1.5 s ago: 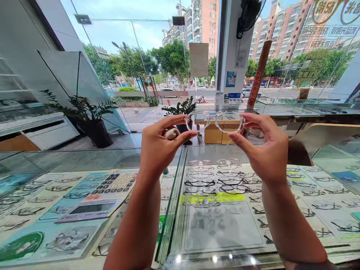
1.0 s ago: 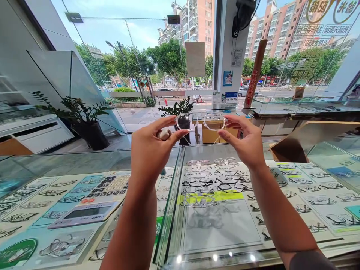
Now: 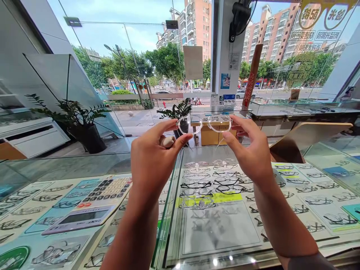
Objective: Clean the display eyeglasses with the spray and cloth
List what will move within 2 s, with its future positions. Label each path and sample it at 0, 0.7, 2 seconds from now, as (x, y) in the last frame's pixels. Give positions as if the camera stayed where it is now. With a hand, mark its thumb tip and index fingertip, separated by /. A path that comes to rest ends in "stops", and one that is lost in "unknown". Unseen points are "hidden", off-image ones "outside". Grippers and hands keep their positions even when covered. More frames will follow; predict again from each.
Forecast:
left hand: (192, 134)/(178, 122) (188, 133)/(175, 115) (193, 134)/(182, 121)

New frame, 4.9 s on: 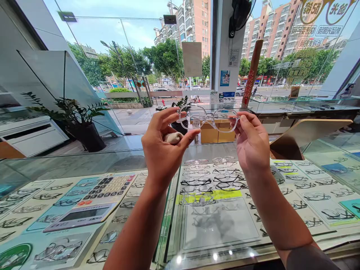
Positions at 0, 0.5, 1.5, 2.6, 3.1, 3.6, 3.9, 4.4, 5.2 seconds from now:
beige cleaning cloth: (173, 138) (172, 138) (174, 141) (174, 133) (174, 133) (174, 133) (174, 133) (174, 135) (194, 151)
left hand: (201, 131)/(180, 110) (201, 129)/(177, 117) (206, 134)/(177, 115) (194, 128)/(179, 114) (194, 129)/(179, 114) (195, 128)/(179, 114) (197, 130)/(178, 113) (197, 129)/(178, 114) (198, 121)/(204, 126)
right hand: (241, 117)/(238, 115) (241, 117)/(238, 116) (244, 116)/(241, 115) (239, 117)/(237, 119) (239, 117)/(236, 118) (238, 118)/(237, 118) (238, 117)/(234, 117) (240, 116)/(235, 117) (225, 127)/(226, 119)

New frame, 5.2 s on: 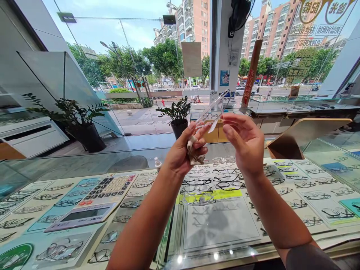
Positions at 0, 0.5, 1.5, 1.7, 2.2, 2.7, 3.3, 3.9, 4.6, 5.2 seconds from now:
clear-framed eyeglasses: (209, 116) (216, 117) (234, 201) (232, 203) (225, 199) stops
black round-framed eyeglasses: (227, 178) (227, 178) (227, 178) (227, 178) (227, 178) (227, 178) (226, 177) (238, 158) (202, 171) (200, 174)
beige cleaning cloth: (193, 151) (201, 156) (176, 167) (177, 167) (179, 169) (178, 169) (178, 169) (177, 169) (184, 175) (185, 179)
left hand: (197, 121)/(203, 126) (208, 128)/(219, 135) (183, 163)/(181, 165) (184, 163)/(182, 166) (186, 165)/(183, 168) (186, 165)/(184, 168) (186, 165)/(185, 166) (186, 166)/(185, 168) (197, 172)/(196, 175) (200, 178)/(196, 178)
right hand: (224, 127)/(225, 119) (221, 135)/(223, 131) (241, 190)/(238, 189) (244, 196)/(240, 198) (242, 195)/(238, 196) (243, 197)/(238, 198) (235, 179)/(233, 181) (240, 162)/(242, 164) (207, 173)/(201, 172) (203, 175)/(203, 174)

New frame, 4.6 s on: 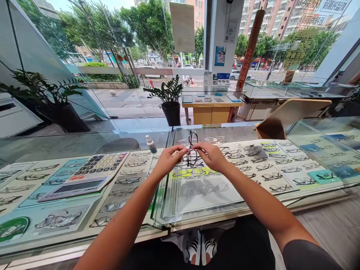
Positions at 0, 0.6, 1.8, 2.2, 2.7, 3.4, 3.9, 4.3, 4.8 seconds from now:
black round-framed eyeglasses: (192, 149) (191, 151) (199, 147) (204, 140) (223, 129) (221, 129) (218, 131) (204, 143) (191, 158)
beige cleaning cloth: (175, 153) (176, 155) hidden (183, 157) (165, 148) hidden hidden (167, 161) hidden
small spray bottle: (151, 145) (151, 145) (151, 145) (151, 145) (151, 145) (151, 142) (154, 138) (165, 146) (176, 154)
left hand: (188, 150)/(188, 154) (191, 154)/(187, 156) (192, 158)/(197, 155) (191, 155)/(191, 154) (174, 143)/(159, 131) (160, 144)/(153, 143) (163, 141)/(162, 139) (157, 137)/(171, 152) (185, 148)/(179, 160)
right hand: (198, 151)/(192, 150) (193, 152)/(194, 151) (202, 146)/(204, 149) (206, 140)/(206, 142) (224, 129)/(224, 131) (224, 131)/(223, 132) (221, 133)/(221, 134) (206, 143)/(207, 144) (191, 158)/(195, 160)

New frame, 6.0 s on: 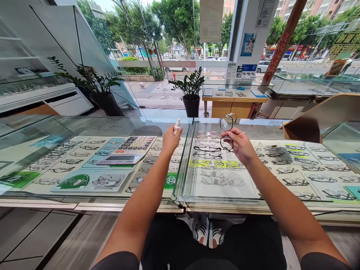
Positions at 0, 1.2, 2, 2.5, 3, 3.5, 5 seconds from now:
black round-framed eyeglasses: (227, 133) (235, 127) (223, 135) (223, 135) (222, 136) (219, 136) (219, 137)
beige cleaning cloth: hidden (171, 130) (210, 146) (215, 148) (215, 153) stops
left hand: (181, 129)/(179, 130) (173, 127)/(165, 117) (215, 139)/(214, 140) (211, 137)/(210, 142) (219, 145)/(217, 145) (222, 152)/(219, 143) (219, 144)/(218, 149)
right hand: (228, 132)/(229, 136) (236, 127)/(237, 130) (225, 134)/(225, 137) (224, 135)/(225, 137) (223, 136)/(225, 139) (222, 136)/(223, 140) (219, 138)/(223, 141)

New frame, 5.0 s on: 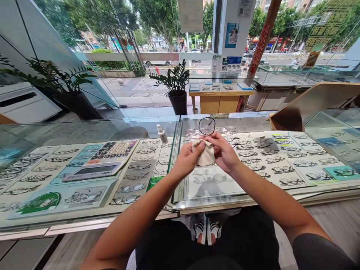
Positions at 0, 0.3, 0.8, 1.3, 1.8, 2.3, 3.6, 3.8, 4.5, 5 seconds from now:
black round-framed eyeglasses: (207, 137) (204, 136) (209, 134) (205, 143) (203, 147) (201, 148) (200, 151) (200, 151) (216, 139) (213, 144)
beige cleaning cloth: (205, 153) (205, 154) (202, 150) (189, 142) (191, 144) (189, 142) (192, 146) (190, 145) (183, 146) hidden
left hand: (208, 144)/(208, 149) (211, 148)/(209, 146) (206, 146)/(207, 148) (193, 134)/(194, 134) (199, 142)/(197, 134) (196, 137)/(192, 136) (201, 142)/(196, 143) (192, 135)/(197, 140) (202, 145)/(193, 133) (204, 148)/(198, 131)
right hand: (208, 137)/(212, 140) (206, 138)/(210, 141) (211, 136)/(213, 136) (206, 143)/(208, 144) (204, 148)/(206, 149) (201, 148)/(204, 150) (199, 153)/(204, 156) (199, 151)/(205, 155) (218, 138)/(221, 142) (212, 143)/(214, 148)

